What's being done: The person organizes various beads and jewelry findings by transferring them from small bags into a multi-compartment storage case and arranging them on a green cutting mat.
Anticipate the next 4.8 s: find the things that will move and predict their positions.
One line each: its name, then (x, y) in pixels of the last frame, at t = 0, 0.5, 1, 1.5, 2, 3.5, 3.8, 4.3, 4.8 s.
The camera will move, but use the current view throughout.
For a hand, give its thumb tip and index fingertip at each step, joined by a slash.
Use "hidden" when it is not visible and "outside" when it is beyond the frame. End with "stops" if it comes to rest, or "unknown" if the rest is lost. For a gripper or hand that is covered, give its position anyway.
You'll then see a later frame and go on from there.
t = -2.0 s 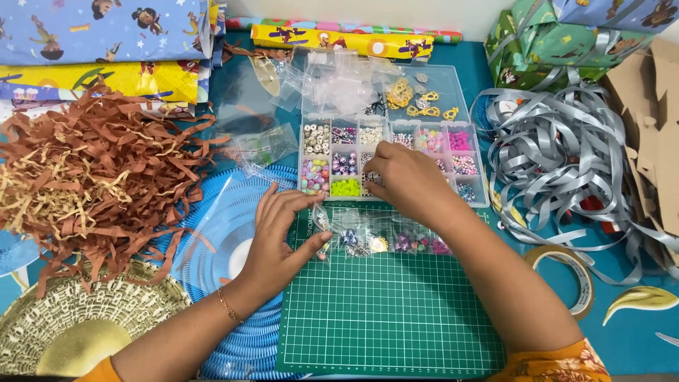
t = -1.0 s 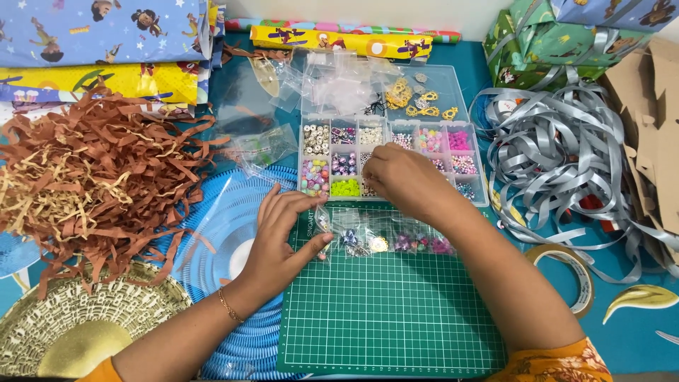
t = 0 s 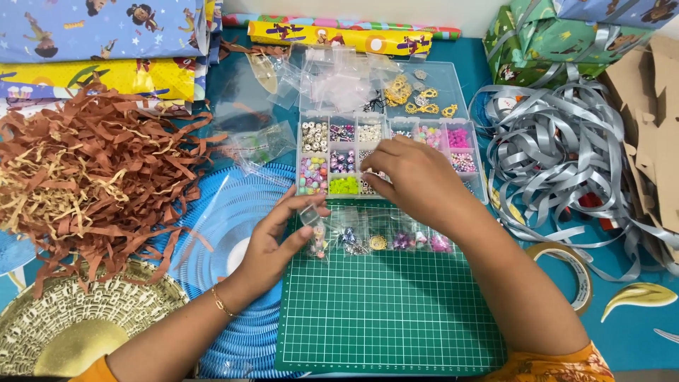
small clear zip bag with colorful letter beads: (314, 228) (307, 230) (316, 228) (321, 233) (321, 236) (332, 272) (329, 264) stops
left hand: (313, 228)/(324, 197) (286, 230)/(309, 194) (317, 232)/(322, 199) (322, 239)/(327, 209) (303, 227)/(328, 206) (317, 244)/(320, 229) (319, 231)/(314, 231) (325, 231)/(323, 225) (337, 250)/(337, 242)
right hand: (366, 177)/(367, 172) (375, 185)/(374, 177) (352, 183)/(344, 179) (324, 214)/(315, 213) (334, 221)/(332, 220) (340, 261)/(346, 265) (344, 243)/(343, 235) (358, 215)/(357, 203) (346, 115)/(346, 95)

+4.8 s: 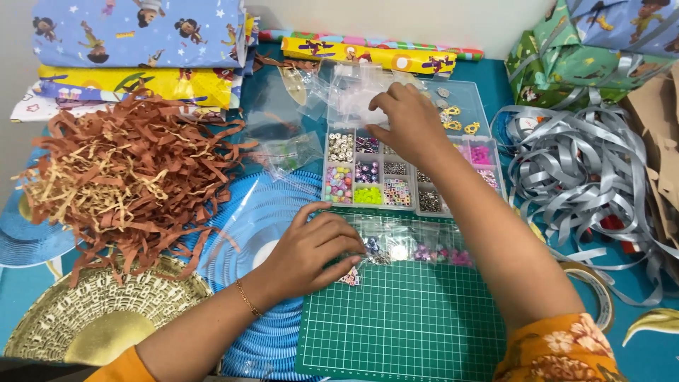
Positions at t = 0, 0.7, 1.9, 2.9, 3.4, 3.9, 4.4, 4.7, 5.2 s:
small clear zip bag with white round beads: hidden hidden (339, 222) (346, 227) (346, 226) (346, 231) (343, 225) (312, 199) (312, 201)
left hand: (363, 259)/(362, 250) (358, 248)/(359, 238) (323, 205)/(321, 201) (348, 233)/(334, 200) (351, 232)/(347, 208) (359, 245)/(355, 213) (345, 234)/(348, 208) (331, 208)/(318, 179) (332, 210)/(321, 181)
right hand: (373, 128)/(374, 110) (380, 123)/(380, 116) (355, 226)/(346, 224) (361, 223)/(368, 229) (363, 221)/(363, 218) (353, 236)/(357, 241) (361, 215)/(359, 213) (356, 153)/(348, 141) (344, 150)/(338, 143)

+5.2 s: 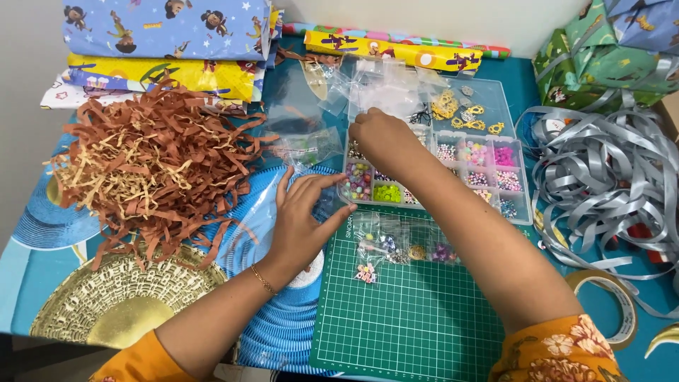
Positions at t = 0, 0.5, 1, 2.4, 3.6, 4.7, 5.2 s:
left hand: (353, 208)/(343, 179) (354, 206)/(344, 181) (352, 205)/(341, 183) (356, 209)/(340, 180) (342, 195)/(342, 194) (346, 199)/(337, 173) (352, 201)/(341, 171)
right hand: (364, 148)/(359, 141) (368, 150)/(362, 143) (347, 192)/(346, 184) (349, 198)/(345, 177) (362, 196)/(358, 196) (383, 147)/(372, 141) (370, 141)/(366, 140)

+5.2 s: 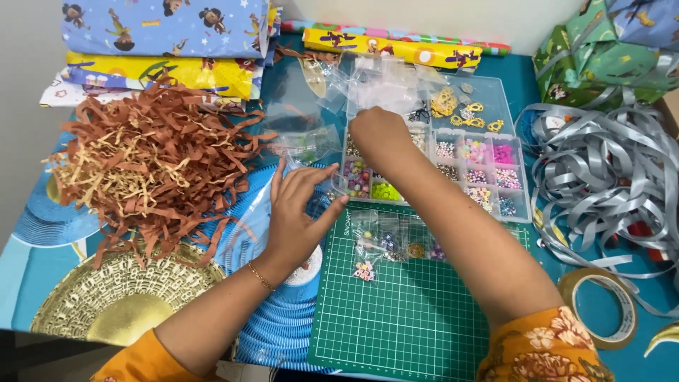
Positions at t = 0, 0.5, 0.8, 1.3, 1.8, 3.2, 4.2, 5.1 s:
small clear zip bag with white round beads: (330, 192) (330, 192) (330, 192) (334, 193) (337, 193) (390, 287) (394, 266) (397, 272)
left hand: (349, 198)/(338, 168) (348, 198)/(338, 170) (347, 197)/(337, 172) (351, 201)/(339, 176) (352, 202)/(340, 180) (381, 271)/(381, 263) (377, 246)/(376, 241) (378, 248)/(382, 242)
right hand: (368, 139)/(365, 137) (363, 135)/(359, 131) (353, 154)/(349, 149) (344, 184)/(341, 179) (335, 176)/(341, 175) (400, 275)/(399, 284) (405, 248)/(406, 234) (464, 115)/(467, 103)

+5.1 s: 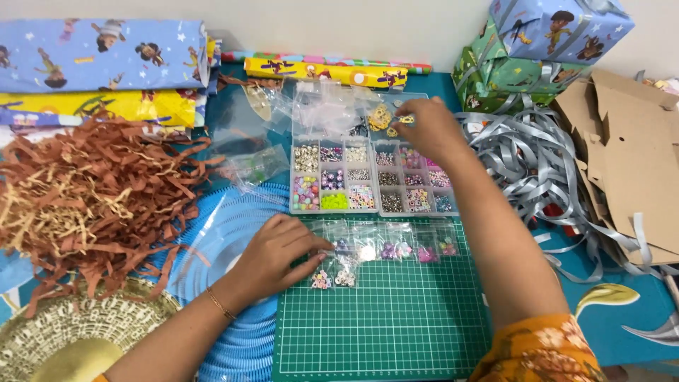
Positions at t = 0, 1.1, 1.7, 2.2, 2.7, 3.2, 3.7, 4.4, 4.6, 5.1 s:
small clear zip bag for clasps: hidden (331, 248) (331, 260) (340, 264) (339, 263) (335, 264) (337, 262) (296, 225) (305, 226) (310, 231)
left hand: (326, 255)/(330, 249) (333, 259)/(323, 258) (334, 259)/(325, 262) (344, 270)/(334, 260) (343, 267)/(339, 248) (338, 272)/(343, 255) (341, 269)/(341, 245) (311, 226)/(304, 206) (319, 235)/(312, 207) (324, 242)/(320, 213)
right hand: (396, 127)/(397, 117) (341, 257)/(348, 253) (339, 259)/(348, 260) (345, 256)/(353, 260) (341, 271)/(352, 275) (330, 275)/(337, 265) (333, 273)/(339, 263) (483, 165)/(468, 154) (435, 169)/(430, 158) (370, 131)/(374, 126)

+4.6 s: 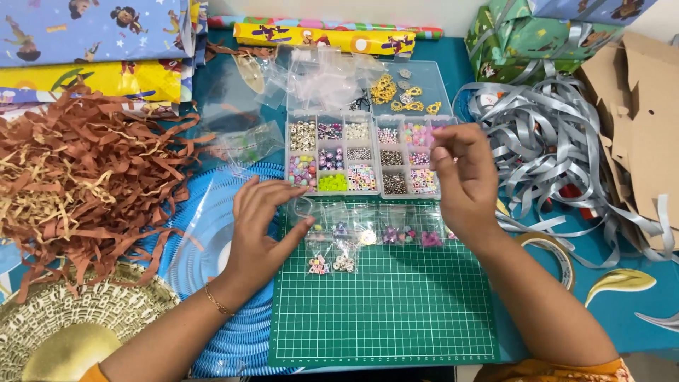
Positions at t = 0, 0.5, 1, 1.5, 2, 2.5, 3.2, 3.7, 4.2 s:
right hand: (441, 149)/(436, 136) (372, 104)/(376, 99) (365, 111)/(366, 109) (303, 197)/(306, 193) (323, 202)/(317, 199) (374, 124)/(363, 118) (373, 106)/(377, 103) (322, 184)/(324, 182) (310, 201)/(312, 198)

